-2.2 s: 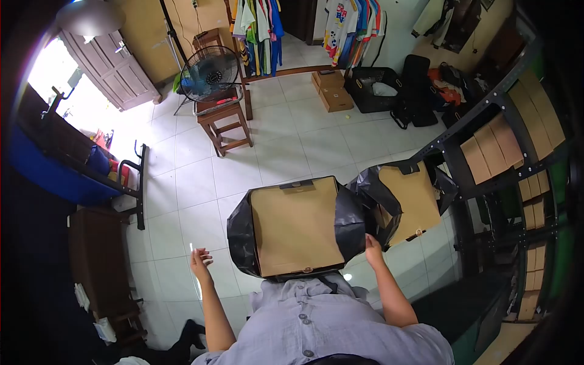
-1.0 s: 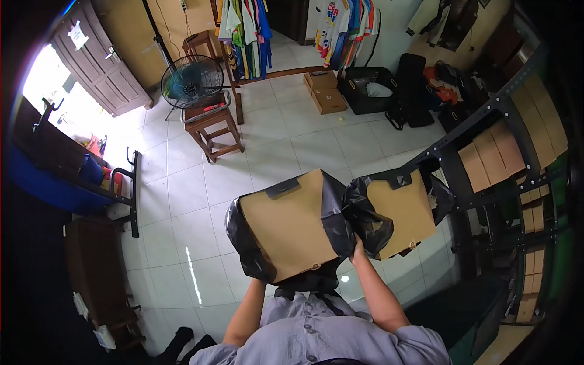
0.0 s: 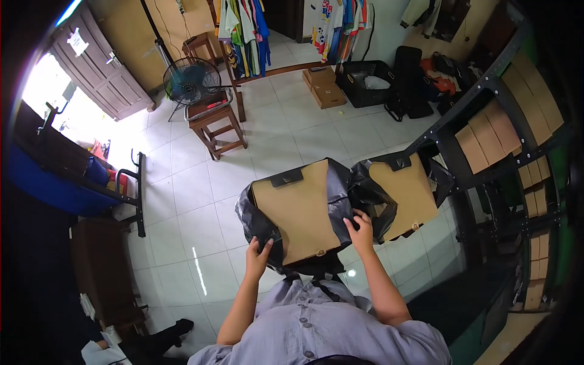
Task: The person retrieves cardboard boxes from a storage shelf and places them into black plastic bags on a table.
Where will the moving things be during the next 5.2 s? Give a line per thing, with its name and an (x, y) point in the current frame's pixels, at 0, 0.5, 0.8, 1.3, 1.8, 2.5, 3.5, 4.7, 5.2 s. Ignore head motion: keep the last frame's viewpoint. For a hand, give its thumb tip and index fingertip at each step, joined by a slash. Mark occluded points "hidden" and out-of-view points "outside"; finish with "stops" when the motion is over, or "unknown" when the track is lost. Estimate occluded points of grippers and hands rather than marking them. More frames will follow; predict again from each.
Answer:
left hand: (271, 241)/(269, 238) (261, 233)/(265, 240) (254, 216)/(262, 226) (257, 219)/(262, 230) (238, 226)/(243, 219) (349, 255)/(342, 229) (469, 236)/(472, 223) (511, 280)/(511, 279) (518, 276)/(519, 276)
right hand: (346, 221)/(354, 214) (363, 212)/(360, 217) (362, 204)/(363, 205) (357, 204)/(356, 205) (352, 210)/(357, 203) (399, 270)/(412, 259) (475, 299)/(479, 298) (503, 293)/(505, 294) (504, 292)/(502, 293)

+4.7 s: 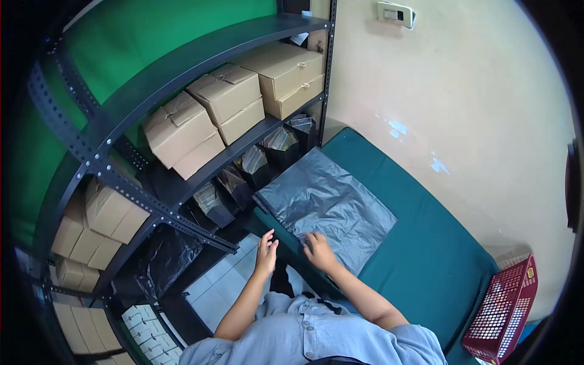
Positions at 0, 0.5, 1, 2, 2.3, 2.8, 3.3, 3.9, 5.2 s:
large black plastic bag: (328, 208) (328, 201) (323, 194) (370, 173) (390, 165) (476, 135) (458, 250) (472, 287) (446, 276)
left hand: (276, 242)/(272, 230) (262, 190)/(261, 182) (289, 202)/(292, 193) unknown
right hand: (306, 249)/(307, 236) (301, 227)/(302, 225) (322, 193)/(330, 198) (439, 105)/(445, 104) (459, 91)/(465, 91) unknown

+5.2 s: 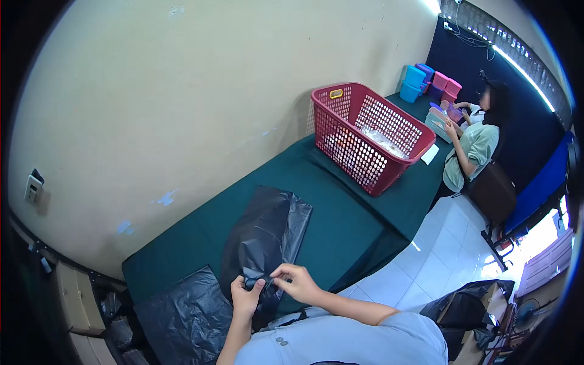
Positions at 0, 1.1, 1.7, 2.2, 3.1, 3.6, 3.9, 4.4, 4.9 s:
large black plastic bag: (265, 242) (279, 266) (247, 279) (224, 282) (234, 264) (275, 238) (279, 244) (253, 267) (252, 246)
left hand: (262, 278)/(255, 282) (225, 298)/(193, 267) (212, 278)/(218, 272) (189, 299)/(190, 288) (164, 344)/(169, 336) (276, 330)/(237, 275) (262, 285)/(241, 265) (155, 318)/(142, 312) (193, 300)/(182, 296)
right hand: (276, 279)/(274, 275) (351, 219)/(355, 207) (326, 266)/(320, 264) (332, 272)/(334, 254) (291, 247)/(290, 242) (250, 273)/(250, 266) (265, 277)/(265, 269) (309, 254)/(307, 253) (296, 270)/(298, 270)

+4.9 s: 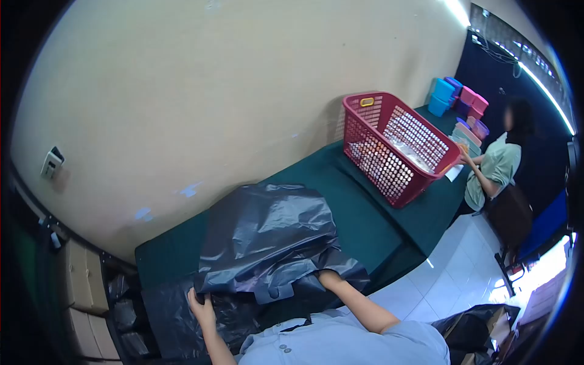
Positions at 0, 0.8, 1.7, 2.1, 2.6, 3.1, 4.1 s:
large black plastic bag: (272, 246) (292, 259) (299, 256) (257, 264) (280, 258) (280, 276) (292, 274)
left hand: (205, 293)/(195, 287) (206, 310)/(208, 307) (292, 258)/(301, 255) (197, 169)/(196, 171) (272, 268)/(266, 261) (232, 306)/(223, 286) (299, 315)/(290, 291)
right hand: (312, 274)/(314, 275) (322, 239)/(344, 221) (281, 253)/(282, 239) (290, 293)/(281, 284) (265, 279)/(249, 264) (337, 226)/(347, 212) (291, 244)/(290, 237)

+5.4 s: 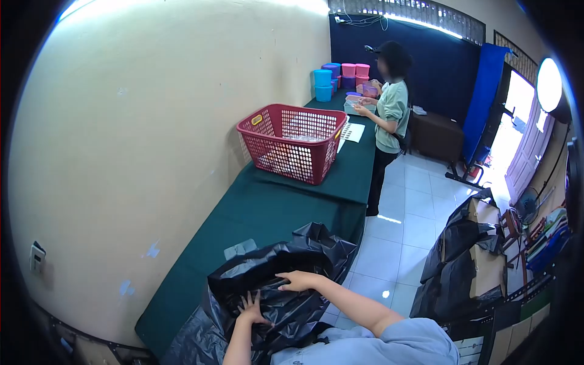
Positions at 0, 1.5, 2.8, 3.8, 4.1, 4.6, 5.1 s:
large black plastic bag: (276, 292) (289, 257) (261, 274) (246, 255) (256, 247) (264, 247) (242, 247)
left hand: (273, 326)/(258, 291) (263, 262)/(252, 262) (279, 278)/(263, 277) (206, 239)/(202, 245) (253, 266)/(247, 260) (253, 265)/(246, 261) (218, 236)/(202, 238)
right hand: (280, 290)/(277, 274) (339, 262)/(340, 258) (263, 269)/(263, 265) (299, 263)/(277, 266) (270, 248)/(260, 244) (269, 237)/(260, 228) (293, 259)/(274, 260)

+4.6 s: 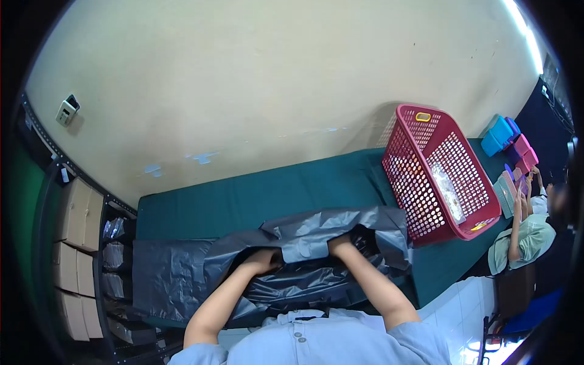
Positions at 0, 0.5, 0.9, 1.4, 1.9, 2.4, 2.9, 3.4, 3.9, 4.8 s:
large black plastic bag: (306, 258) (285, 243) (297, 243) (296, 256) (293, 272) (289, 267) (300, 256) (298, 254) (298, 257) (269, 283)
left hand: (277, 267)/(277, 254) (271, 213)/(257, 196) (279, 285)/(290, 265) (271, 279)/(266, 251) (276, 261)/(264, 242) (289, 243)/(273, 221) (283, 265)/(279, 241) (287, 259)/(286, 242) (255, 240)/(236, 217) (197, 322)/(181, 303)
right hand: (321, 249)/(324, 231) (315, 294)/(302, 273) (327, 239)/(337, 218) (329, 253)/(337, 229) (310, 263)/(316, 233) (295, 236)/(290, 222) (313, 222)/(310, 213) (304, 255)/(304, 232) (307, 272)/(306, 255) (241, 300)/(235, 293)

